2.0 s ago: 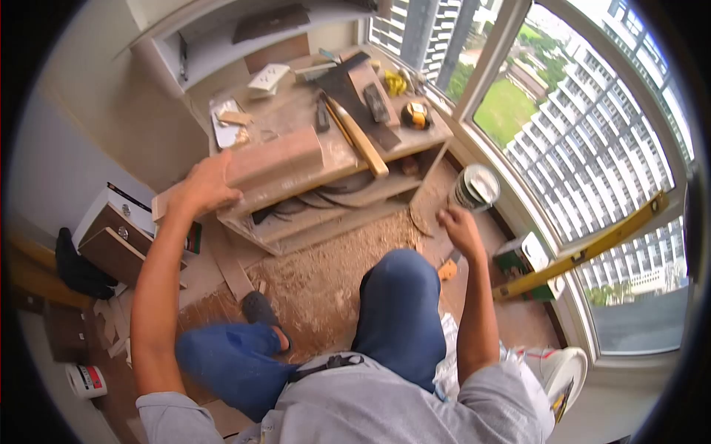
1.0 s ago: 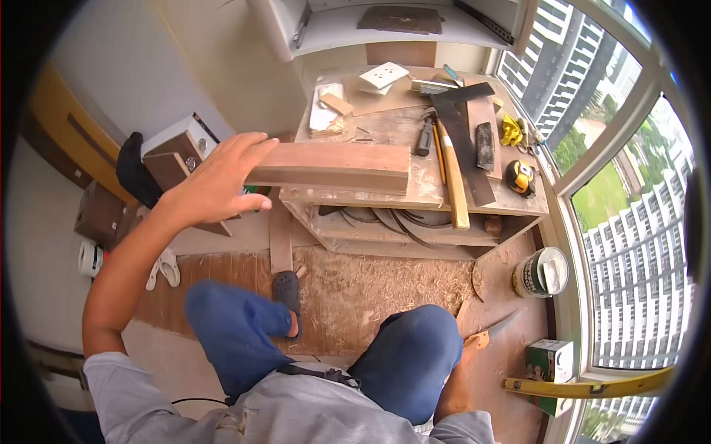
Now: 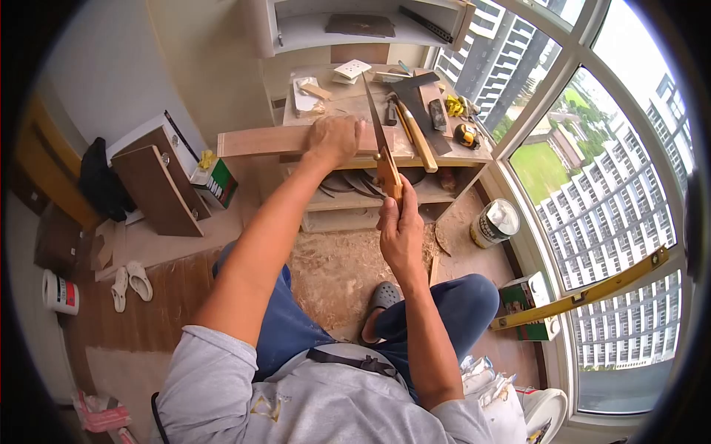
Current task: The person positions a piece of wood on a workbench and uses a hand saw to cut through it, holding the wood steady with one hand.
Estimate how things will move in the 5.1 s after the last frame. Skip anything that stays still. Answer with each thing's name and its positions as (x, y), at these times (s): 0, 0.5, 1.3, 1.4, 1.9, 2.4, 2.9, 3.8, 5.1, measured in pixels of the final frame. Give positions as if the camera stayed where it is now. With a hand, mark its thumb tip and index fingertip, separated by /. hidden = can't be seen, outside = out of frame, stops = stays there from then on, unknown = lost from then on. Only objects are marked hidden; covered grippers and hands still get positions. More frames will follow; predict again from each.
hand saw with orange wooden handle: (383, 152) (382, 160) (380, 145) (391, 138) (391, 133) (400, 130) (390, 146) (390, 182) (383, 130)
right hand: (389, 196)/(400, 173) (383, 200)/(392, 182) (378, 183)/(394, 161) (392, 176)/(406, 157) (395, 167)/(409, 149) (403, 159)/(415, 142) (401, 189)/(411, 169) (398, 229)/(407, 209) (382, 170)/(392, 171)

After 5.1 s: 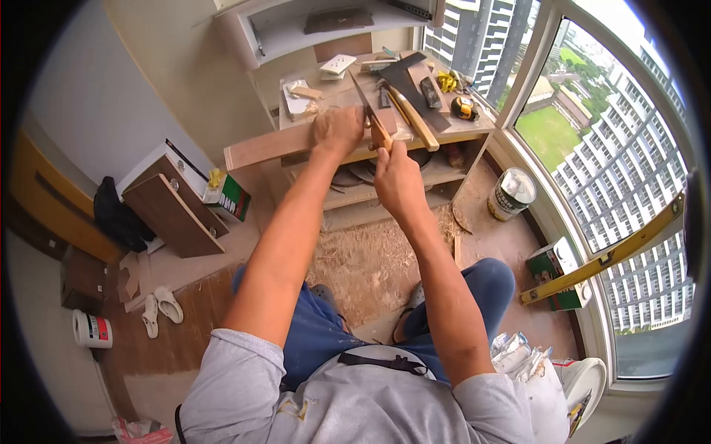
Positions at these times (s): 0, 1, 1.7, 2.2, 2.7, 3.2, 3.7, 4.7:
hand saw with orange wooden handle: (373, 117) (388, 168) (366, 112) (365, 110) (367, 112) (365, 108) (368, 114) (368, 119)
right hand: (379, 155)/(389, 155) (394, 212)/(405, 210) (369, 136)/(380, 139) (371, 133)/(383, 138) (370, 138)/(383, 144) (371, 128)/(383, 133) (370, 138)/(384, 140) (372, 148)/(384, 151)

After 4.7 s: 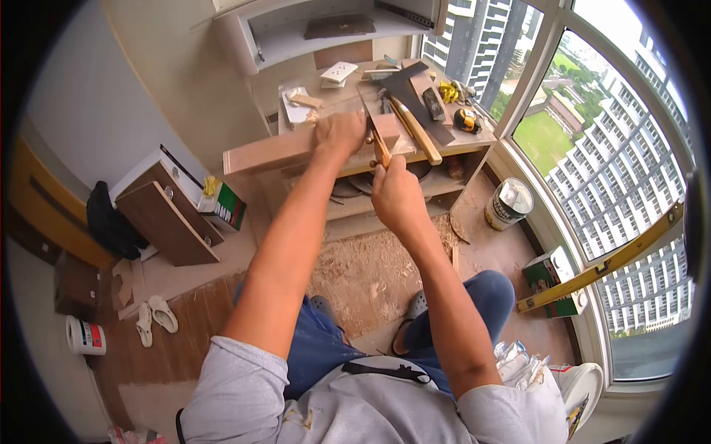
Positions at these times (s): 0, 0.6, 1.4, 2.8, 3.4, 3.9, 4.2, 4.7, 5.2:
hand saw with orange wooden handle: (375, 133) (386, 170) (375, 129) (391, 176) (393, 182) (390, 179) (381, 143) (370, 119) (379, 144)
left hand: (362, 107)/(351, 123) (364, 106)/(353, 121) (362, 108)/(352, 123) (363, 103)/(351, 118) (362, 106)/(350, 122) (360, 107)/(349, 122) (359, 103)/(349, 117) (357, 112)/(350, 110) (363, 145)/(349, 113)
right hand: (379, 164)/(390, 167) (391, 211)/(406, 213) (380, 159)/(392, 161) (397, 219)/(411, 219) (397, 222)/(411, 222) (395, 221)/(409, 219) (388, 174)/(401, 180) (374, 140)/(388, 146) (391, 185)/(401, 166)

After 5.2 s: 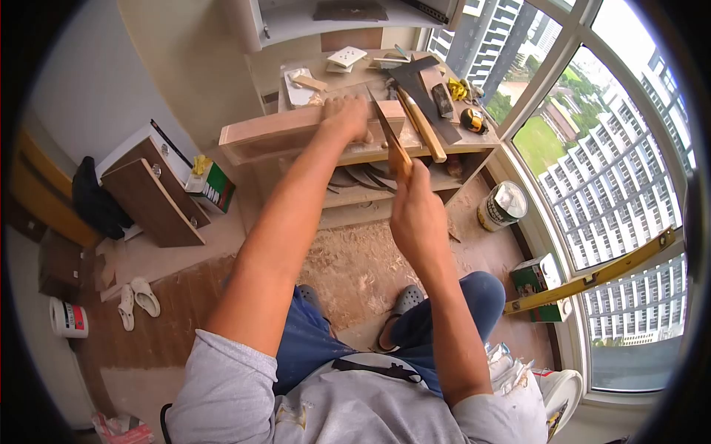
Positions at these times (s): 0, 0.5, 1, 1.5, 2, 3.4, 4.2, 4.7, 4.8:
hand saw with orange wooden handle: (392, 138) (387, 115) (381, 109) (405, 174) (406, 177) (378, 109) (399, 186) (397, 169) (402, 189)
right hand: (402, 182)/(413, 163) (391, 149)/(400, 143) (387, 139)/(396, 134) (417, 223)/(427, 203) (412, 215)/(421, 202) (383, 134)/(393, 134) (406, 229)/(415, 218) (404, 214)/(416, 211) (406, 219)/(417, 215)

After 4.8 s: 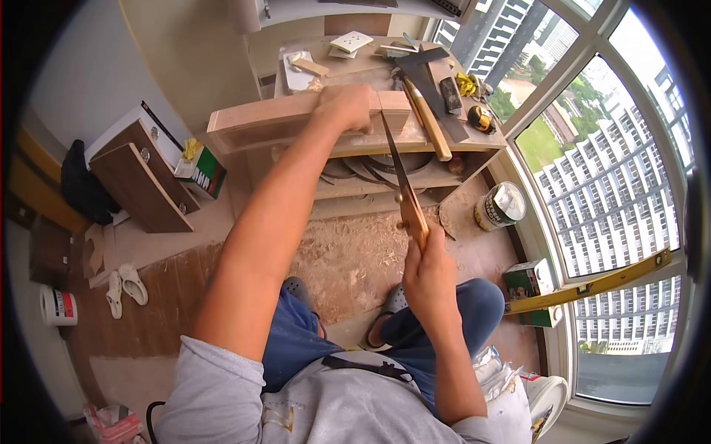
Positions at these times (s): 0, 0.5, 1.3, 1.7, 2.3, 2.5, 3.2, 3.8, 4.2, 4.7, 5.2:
hand saw with orange wooden handle: (405, 191) (405, 187) (384, 103) (383, 103) (383, 102) (405, 184) (388, 123) (383, 102) (390, 134) (395, 156) (398, 171)
right hand: (408, 224)/(420, 220) (408, 225)/(420, 221) (385, 131)/(398, 133) (387, 138)/(399, 138) (389, 130)/(400, 134) (409, 228)/(420, 227) (393, 163)/(403, 161) (386, 126)/(399, 128) (395, 177)/(407, 178) (401, 203)/(412, 201) (402, 213)/(413, 211)

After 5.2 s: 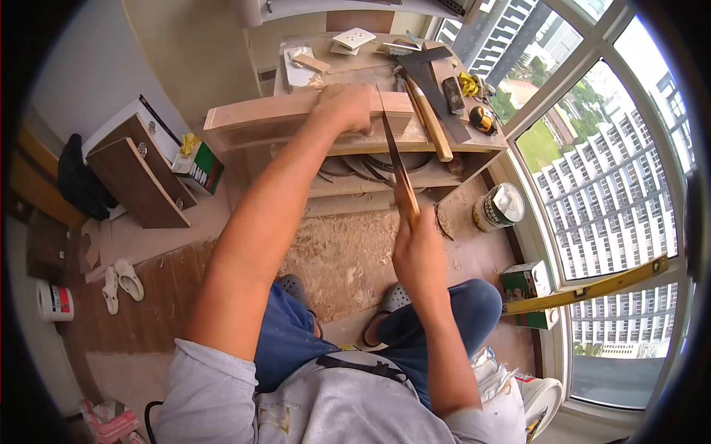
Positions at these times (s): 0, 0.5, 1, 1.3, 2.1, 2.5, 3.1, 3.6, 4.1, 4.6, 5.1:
hand saw with orange wooden handle: (399, 172) (401, 184) (402, 189) (389, 118) (390, 128) (406, 199) (392, 130) (395, 135) (400, 119) (393, 112) (400, 140)
left hand: (367, 130)/(360, 99) (367, 130)/(361, 99) (364, 129)/(359, 100) (367, 129)/(361, 99) (364, 129)/(361, 104) (367, 133)/(362, 103) (369, 137)/(365, 105) (371, 140)/(367, 106) (369, 130)/(363, 108) (371, 137)/(364, 104) (372, 135)/(367, 114)
right hand: (402, 214)/(413, 213) (403, 229)/(415, 224) (403, 231)/(415, 228) (392, 157)/(404, 159) (395, 174)/(405, 173) (402, 227)/(413, 226) (398, 175)/(409, 174) (397, 179)/(407, 179) (407, 156)/(417, 159) (395, 145)/(408, 147) (406, 180)/(417, 178)

